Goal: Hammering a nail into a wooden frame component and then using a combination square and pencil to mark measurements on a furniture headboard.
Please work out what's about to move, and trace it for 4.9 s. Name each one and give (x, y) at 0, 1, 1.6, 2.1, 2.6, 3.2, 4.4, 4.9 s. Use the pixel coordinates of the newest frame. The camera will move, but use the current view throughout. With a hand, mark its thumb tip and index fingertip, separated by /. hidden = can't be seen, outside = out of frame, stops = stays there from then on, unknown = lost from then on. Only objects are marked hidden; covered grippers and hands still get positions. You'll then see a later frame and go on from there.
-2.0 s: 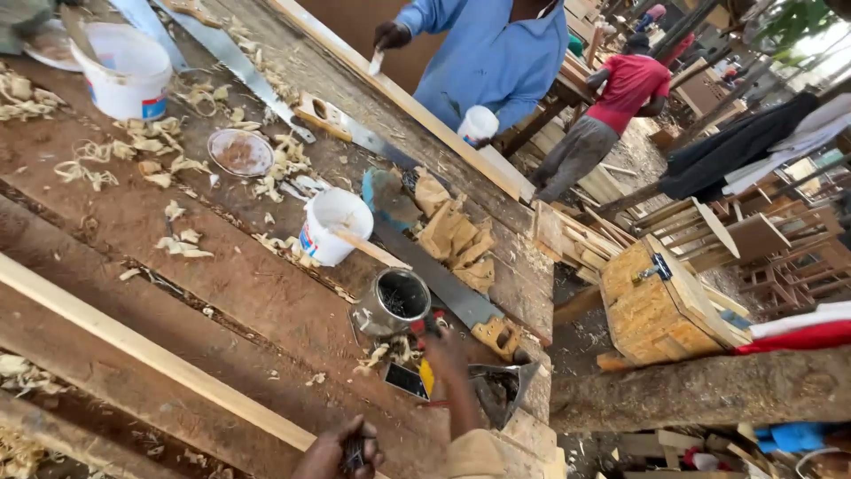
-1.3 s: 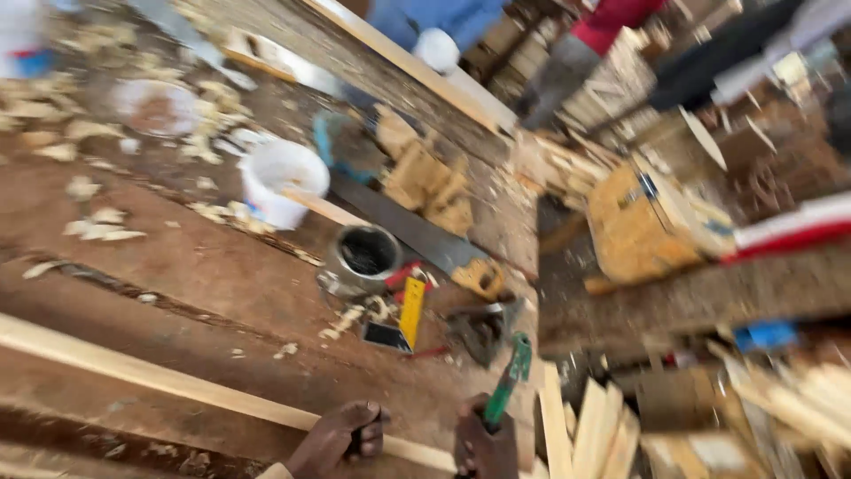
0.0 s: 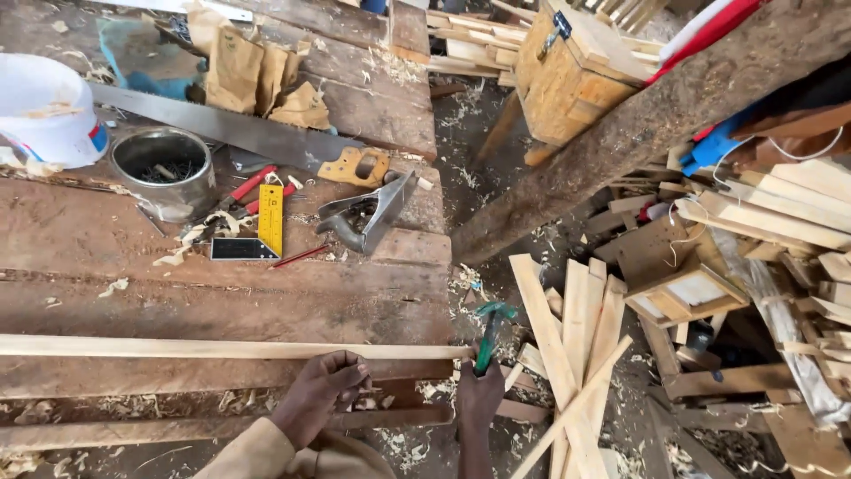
green claw hammer: (487, 343) (462, 385) (475, 387) (453, 383) (446, 376) (455, 375) (425, 386) (412, 381)
long thin pale wooden strip: (199, 349) (245, 349) (228, 347) (234, 348) (221, 349) (222, 351) (160, 354) (156, 354)
left hand: (369, 367)/(362, 375) (423, 340)/(429, 344) (416, 335)/(419, 339) (417, 340)/(420, 344) (418, 343)/(422, 346) (416, 343)/(422, 347) (386, 393)/(386, 397) (383, 341)/(388, 342)
right hand: (468, 361)/(472, 348) (460, 411)/(464, 380) (457, 419)/(488, 381) (448, 415)/(463, 376) (439, 412)/(456, 372) (445, 415)/(462, 376) (393, 399)/(391, 407) (398, 424)/(425, 376)

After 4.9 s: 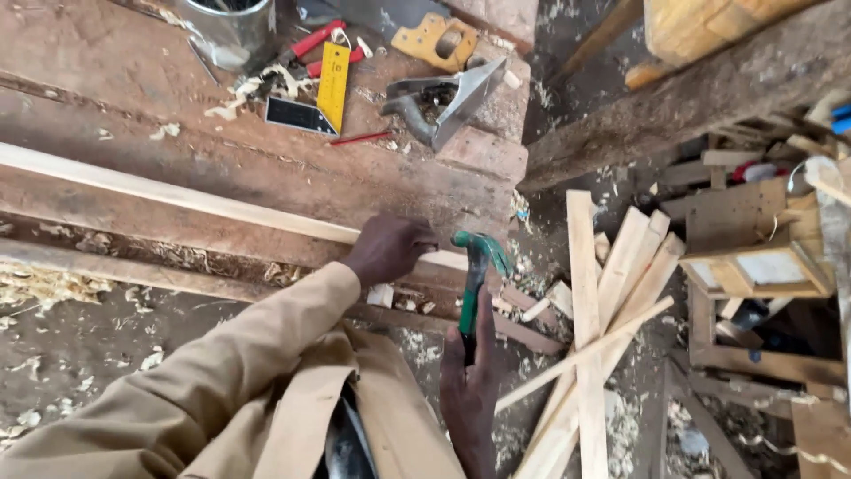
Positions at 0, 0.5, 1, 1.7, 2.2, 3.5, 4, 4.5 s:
green claw hammer: (472, 289) (469, 283) (460, 287) (464, 274) (453, 278) (329, 241) (342, 258) (374, 243)
long thin pale wooden strip: (206, 205) (221, 205) (225, 209) (184, 193) (184, 193) (87, 171) (87, 178) outside
left hand: (437, 242)/(443, 245) (427, 245)/(441, 246) (421, 247)/(428, 252) (461, 282)/(456, 308) (399, 296)/(396, 305) (297, 206)/(300, 214) (296, 221)/(305, 222) (355, 250)/(373, 287)
right hand: (452, 329)/(486, 287) (451, 326)/(478, 286) (450, 325)/(469, 284) (435, 301)/(435, 315) (414, 297)/(415, 311) (330, 297)/(338, 249) (344, 299)/(354, 251) (355, 290)/(358, 292)

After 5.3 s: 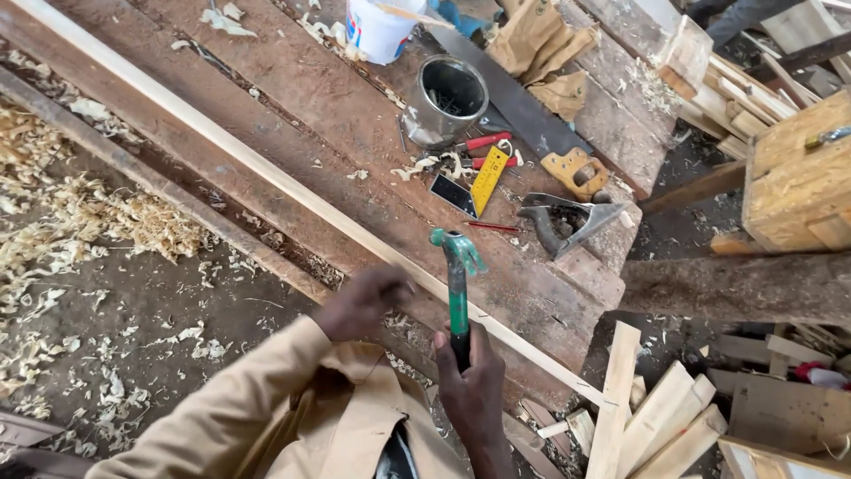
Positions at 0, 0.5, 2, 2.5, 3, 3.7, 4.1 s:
green claw hammer: (457, 293) (394, 267) hidden hidden (431, 292) (282, 199) (276, 187)
long thin pale wooden strip: (286, 184) (279, 184) (186, 139) (186, 139) (186, 139) (229, 140) (254, 151)
left hand: (406, 294)/(413, 301) (352, 222)/(359, 222) (392, 190)/(398, 180) unknown
right hand: (440, 336)/(443, 331) (400, 316)/(407, 268) unknown

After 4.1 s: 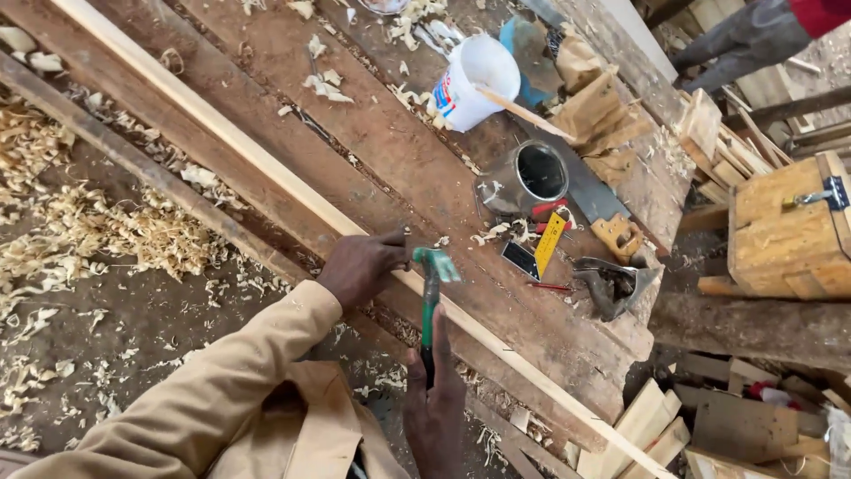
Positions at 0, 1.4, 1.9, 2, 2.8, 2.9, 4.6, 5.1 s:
green claw hammer: (431, 306) (492, 329) (428, 301) (430, 287) (354, 247) (351, 248) hidden (381, 261)
long thin pale wooden strip: (346, 226) (346, 232) (346, 232) (346, 232) (359, 242) (359, 243) (334, 220) (334, 220)
left hand: (403, 261)/(403, 268) (467, 330)/(479, 337) (412, 317)/(399, 347) (394, 328)/(389, 333) (323, 209)/(331, 208) (322, 209)/(332, 209) (305, 314)/(322, 297) (324, 232)/(356, 273)
right hand: (413, 352)/(443, 307) (447, 364)/(452, 343) (404, 339)/(406, 347) (398, 325)/(401, 331) (344, 301)/(368, 253) (343, 298)/(365, 251) (578, 414)/(551, 340) (331, 284)/(329, 272)

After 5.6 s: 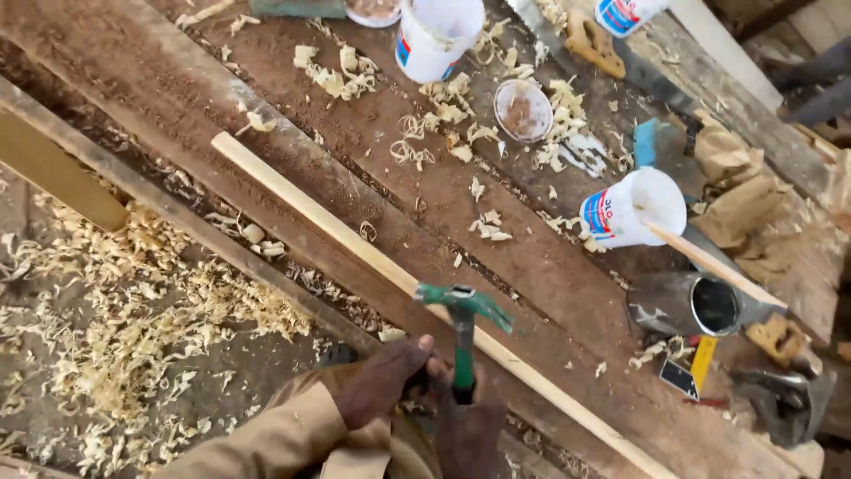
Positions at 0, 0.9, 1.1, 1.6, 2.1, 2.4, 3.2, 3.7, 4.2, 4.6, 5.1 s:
green claw hammer: (464, 341) (428, 324) (418, 320) (452, 335) (495, 347) (424, 342) (413, 294) (349, 273) (332, 262) (362, 255) (363, 290)
long thin pale wooden strip: (452, 317) (463, 317) (458, 316) (455, 323) (455, 348) (397, 353) (397, 353) (401, 326) (397, 322) (423, 322) (386, 321)
left hand: (431, 340)/(436, 378) (398, 269)/(409, 266) (400, 273)/(416, 268) (396, 271)/(411, 267) (408, 293)/(420, 283) (409, 308)/(400, 335) (350, 300)/(362, 303) (319, 234)/(328, 213) (317, 233)/(329, 218) (323, 236)/(334, 224) (341, 296)/(355, 322)
right hand: (433, 361)/(441, 372) (411, 372)/(447, 320) (412, 370)/(439, 320) (418, 396)/(459, 351) (441, 380)/(447, 383) (388, 380)/(394, 392) (375, 340)/(377, 343) (332, 332)/(369, 270) (318, 328)/(348, 268) (335, 324)/(363, 267) (338, 340)/(346, 329)

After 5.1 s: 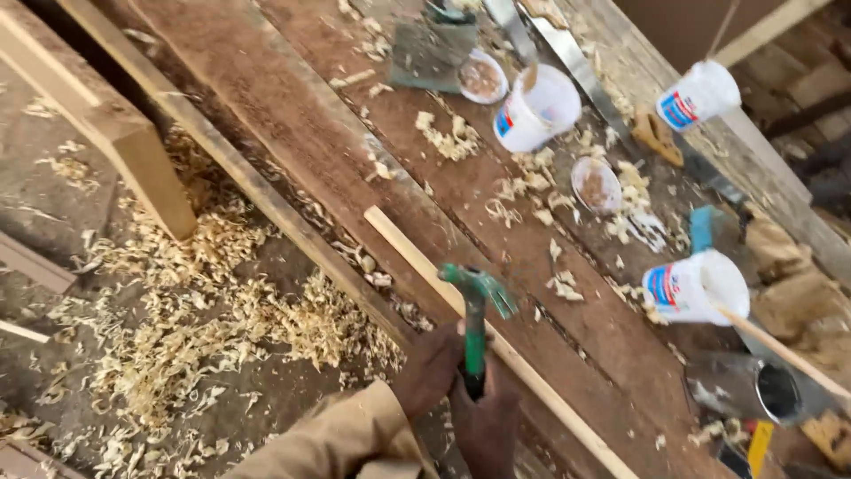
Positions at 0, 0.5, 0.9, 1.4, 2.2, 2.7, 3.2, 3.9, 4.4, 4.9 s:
green claw hammer: (475, 326) (474, 319) (452, 296) (412, 265) (402, 228) (446, 255) (443, 274) (436, 267) (436, 268) (440, 262)
long thin pale wooden strip: (519, 365) (519, 365) (519, 365) (490, 343) (484, 341) (492, 345) (492, 345) (502, 348) (516, 356) (525, 362)
left hand: (462, 328)/(467, 354) (447, 357)/(450, 362) (406, 281)/(408, 288) (368, 209)/(377, 205) (360, 217)/(378, 208) (357, 226)/(380, 225) (415, 296)/(407, 325) (396, 237)/(405, 236) stops
right hand: (451, 368)/(455, 359) (451, 355)/(460, 381) (431, 340)/(437, 348) (407, 311)/(431, 260) (406, 272)/(422, 223) (413, 296)/(423, 291) (417, 311)/(419, 319) (423, 307)/(454, 262) (431, 315)/(451, 266) (437, 301)/(452, 254)

